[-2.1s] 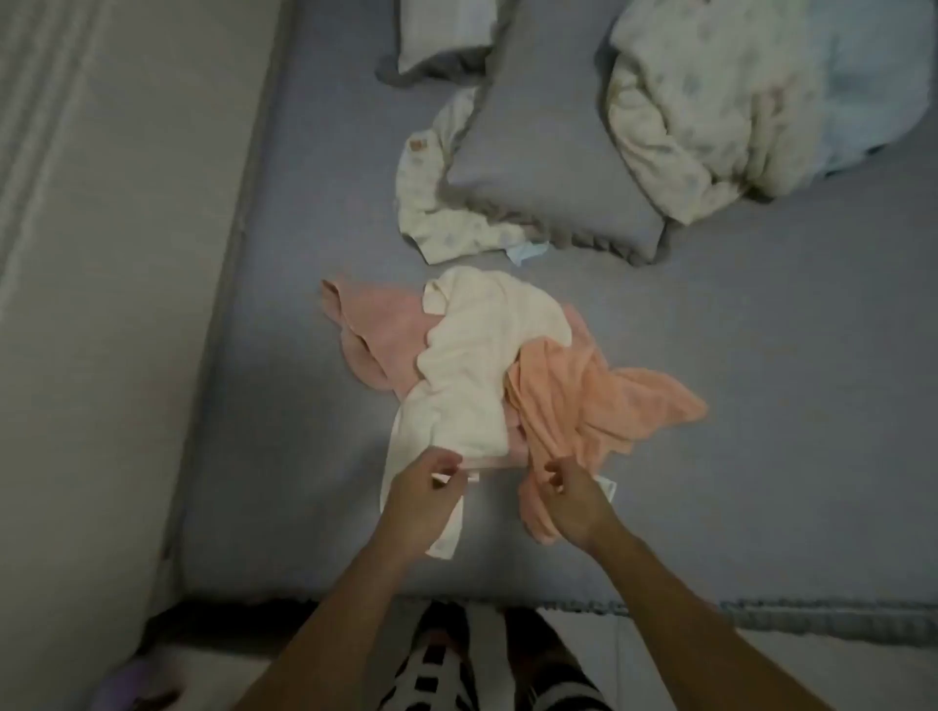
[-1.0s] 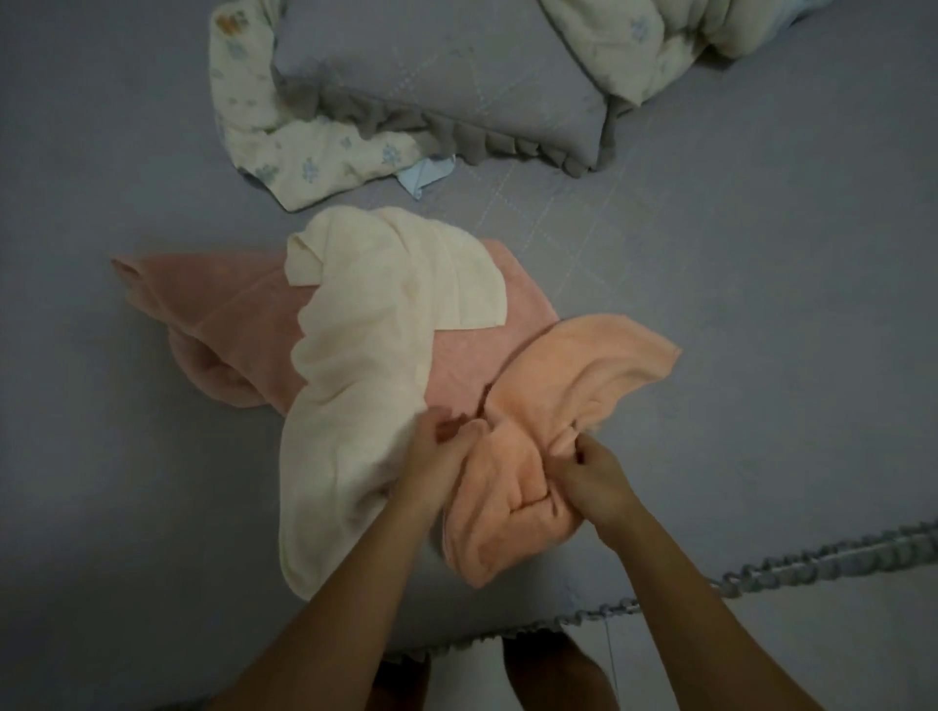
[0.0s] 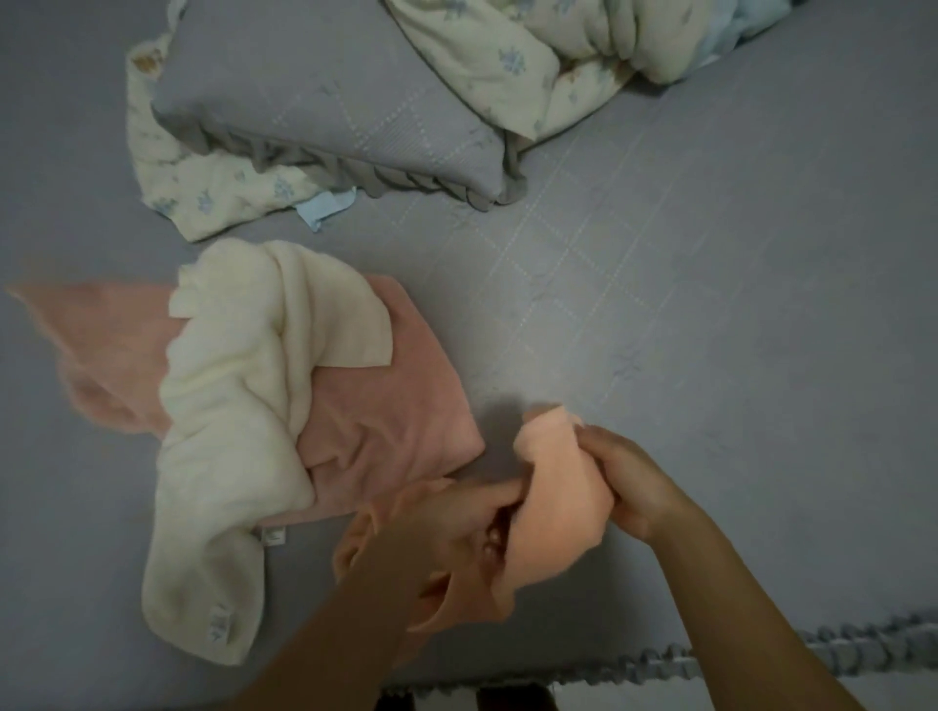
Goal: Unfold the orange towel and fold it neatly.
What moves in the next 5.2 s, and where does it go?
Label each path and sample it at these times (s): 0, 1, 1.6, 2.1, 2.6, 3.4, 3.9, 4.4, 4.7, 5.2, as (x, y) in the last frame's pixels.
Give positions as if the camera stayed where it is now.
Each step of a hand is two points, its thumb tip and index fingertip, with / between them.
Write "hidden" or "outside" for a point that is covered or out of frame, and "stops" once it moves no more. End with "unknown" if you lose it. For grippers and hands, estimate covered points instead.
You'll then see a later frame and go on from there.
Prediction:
orange towel: (535, 535) (438, 386) (438, 456) (449, 472) (483, 499) (456, 458) (466, 414) (526, 389) (537, 420) (544, 444)
left hand: (536, 502)/(546, 507) (453, 612)/(395, 533) (425, 601)/(447, 595) (510, 638)/(492, 598) (454, 671)/(456, 683) (361, 348)/(360, 347) (333, 260)/(324, 269) (398, 214)/(398, 229) (440, 372)/(404, 360) (479, 646)/(468, 653)
right hand: (569, 434)/(549, 434) (494, 539)/(497, 507) (475, 573)/(451, 580) (535, 653)/(519, 655) (650, 656)/(661, 660) (512, 375)/(511, 385) (562, 284)/(560, 294) (644, 215)/(642, 222) (647, 343)/(630, 351) (664, 581)/(663, 589)

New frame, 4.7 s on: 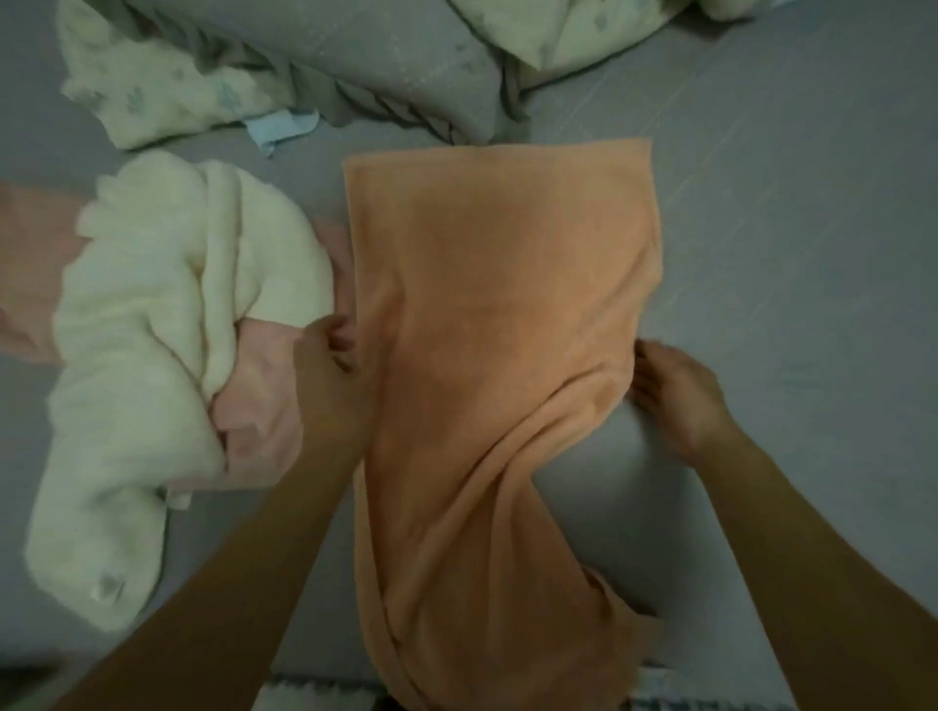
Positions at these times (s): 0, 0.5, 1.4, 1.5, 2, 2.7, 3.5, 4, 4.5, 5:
orange towel: (484, 418) (491, 429) (521, 500) (520, 494) (519, 528) (513, 449) (507, 365) (509, 345) (506, 351) (499, 494)
left hand: (382, 341)/(343, 321) (386, 653)/(373, 658) outside outside outside (353, 574)/(368, 528) (343, 201)/(350, 220) (354, 196)/(336, 184) (373, 474)/(375, 493) (347, 593)/(334, 567)
right hand: (641, 344)/(619, 350) (608, 623)/(605, 630) outside outside outside (666, 508)/(675, 524) (645, 222)/(637, 228) (659, 233)/(654, 237) (640, 479)/(631, 484) (631, 632)/(648, 615)

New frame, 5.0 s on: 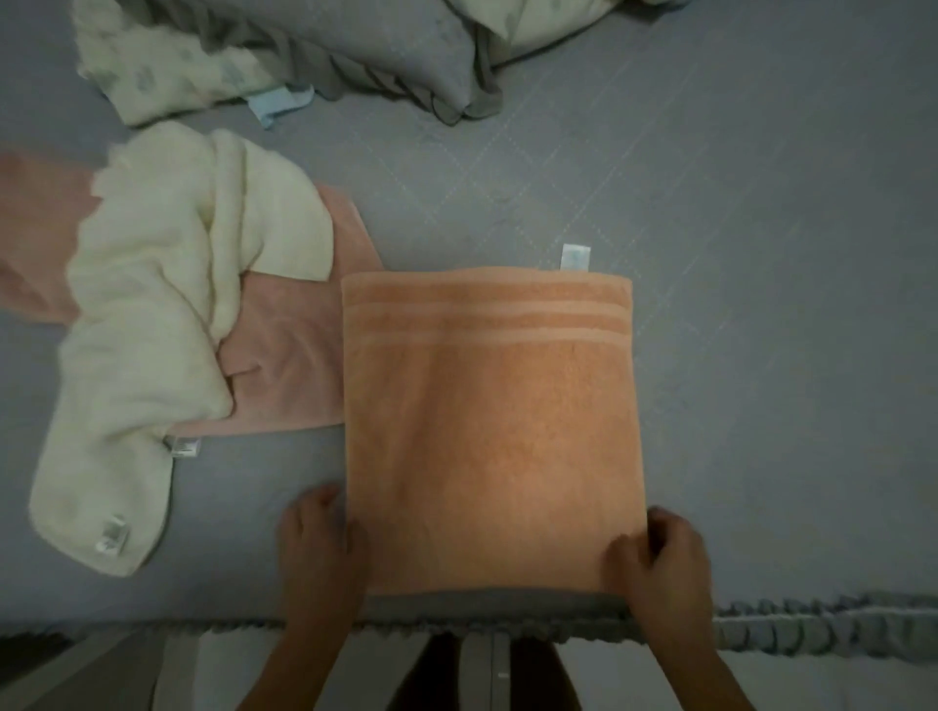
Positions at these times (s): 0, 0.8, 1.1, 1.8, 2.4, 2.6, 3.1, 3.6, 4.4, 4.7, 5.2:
orange towel: (492, 430) (488, 419) (496, 421) (496, 417) (482, 502) (486, 467) (480, 463) (470, 454) (479, 453) (512, 495) (504, 526)
left hand: (352, 528)/(338, 507) (457, 412)/(453, 362) (360, 537)/(363, 489) (358, 593)/(365, 575) (299, 477)/(304, 462) (343, 400)/(341, 394) (343, 466)/(337, 478) (363, 488)/(337, 457) (353, 473)/(333, 463) (444, 655)/(441, 612) (422, 654)/(419, 630)
right hand: (623, 543)/(637, 531) (491, 430)/(516, 374) (556, 517)/(584, 463) (633, 587)/(623, 562) (649, 477)/(652, 497) (636, 423)/(631, 428) (600, 475)/(604, 486) (534, 453)/(560, 402) (596, 470)/(619, 467) (607, 382)/(615, 379) (547, 679)/(553, 645)

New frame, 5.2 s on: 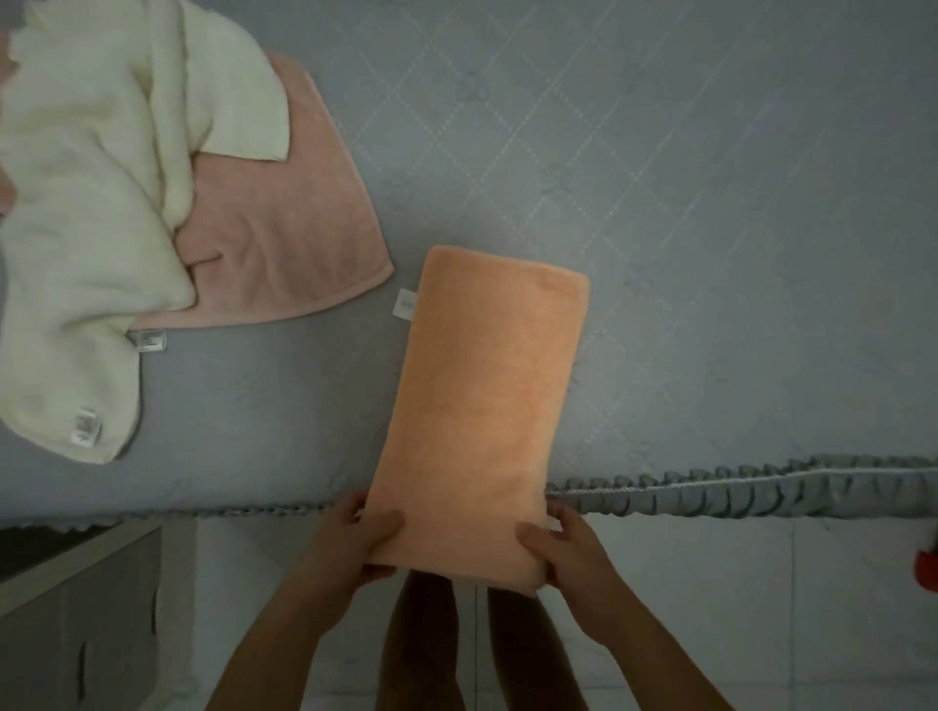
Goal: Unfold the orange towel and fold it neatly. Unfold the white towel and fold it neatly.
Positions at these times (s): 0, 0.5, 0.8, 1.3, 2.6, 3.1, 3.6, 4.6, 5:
orange towel: (479, 415) (488, 354) (493, 351) (491, 402) outside outside stops
white towel: (100, 198) (100, 198) (100, 198) (100, 198) (95, 139) (161, 179) (235, 313) (246, 416) (300, 198)
left hand: (400, 516)/(397, 500) (434, 283)/(442, 319) (431, 313)/(431, 320) (428, 368)/(437, 383) outside (65, 217)/(54, 189) (139, 224)/(139, 222) (146, 394)/(156, 388) (107, 126)/(122, 90)
right hand: (517, 532)/(524, 508) (579, 317)/(572, 326) (573, 310)/(579, 326) (550, 363)/(541, 369) outside (87, 154)/(145, 77) (247, 355)/(274, 329) (242, 407)/(262, 399) (317, 234)/(324, 191)

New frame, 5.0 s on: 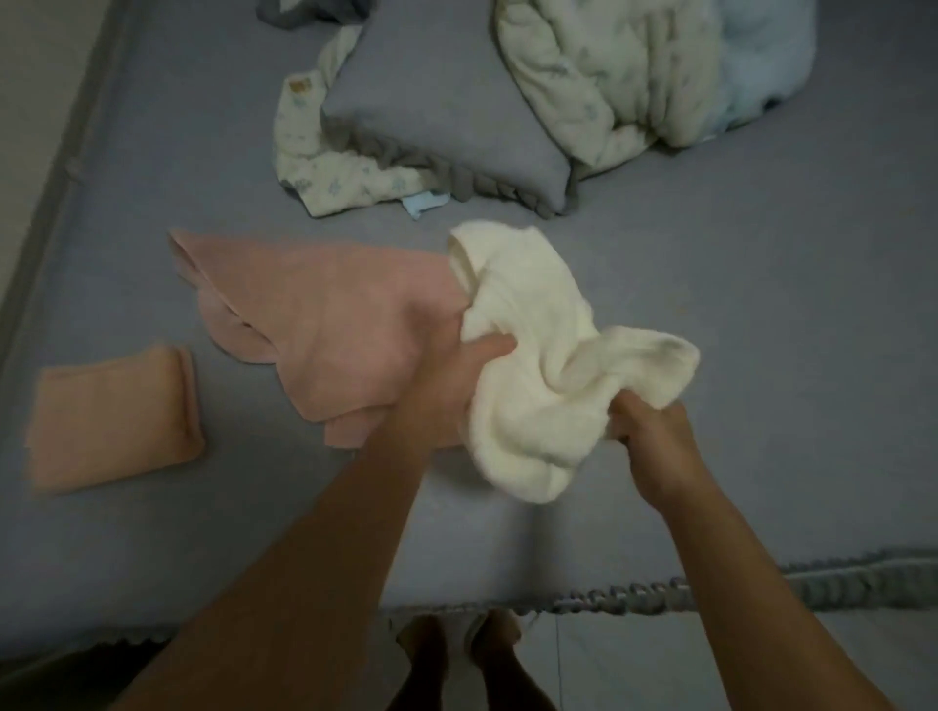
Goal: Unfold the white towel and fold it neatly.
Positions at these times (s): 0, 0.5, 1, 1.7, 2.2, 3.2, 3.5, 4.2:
white towel: (545, 367) (614, 319) (591, 402) (582, 367) (564, 374) (575, 374) (582, 387) (588, 424)
left hand: (515, 345)/(515, 326) (520, 458)/(512, 430) (553, 469)/(531, 456) (459, 240)/(451, 237) (432, 257)/(409, 271) (504, 429)/(480, 426) (491, 437)/(479, 446) (494, 635)/(489, 621)
right hand: (603, 396)/(598, 371) (715, 455)/(711, 442) (660, 494)/(659, 469) (667, 393)/(668, 388) (595, 260)/(600, 269) (651, 396)/(662, 390) (698, 437)/(696, 436) (710, 611)/(697, 615)

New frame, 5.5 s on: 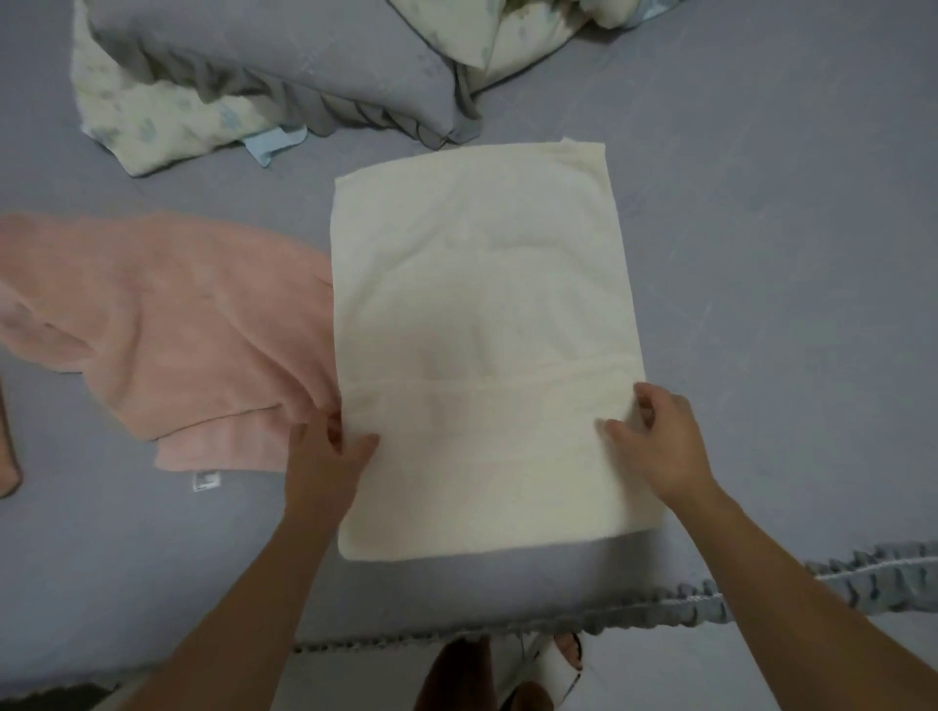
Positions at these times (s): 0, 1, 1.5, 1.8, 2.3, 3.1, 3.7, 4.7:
white towel: (487, 352) (464, 271) (466, 264) (473, 276) (511, 456) (497, 373) (510, 390) (547, 352)
left hand: (375, 434)/(353, 422) (344, 241)/(315, 225) (344, 395)/(339, 408) (340, 412)/(339, 420) (343, 583)/(354, 580) (370, 379)/(353, 373) (426, 408)/(406, 367) (456, 428)/(433, 421)
right hand: (601, 420)/(630, 391) (588, 255)/(602, 249) (632, 401)/(629, 413) (609, 363)/(608, 368) (686, 516)/(672, 516) (635, 355)/(644, 367) (442, 417)/(440, 361) (640, 267)/(657, 260)

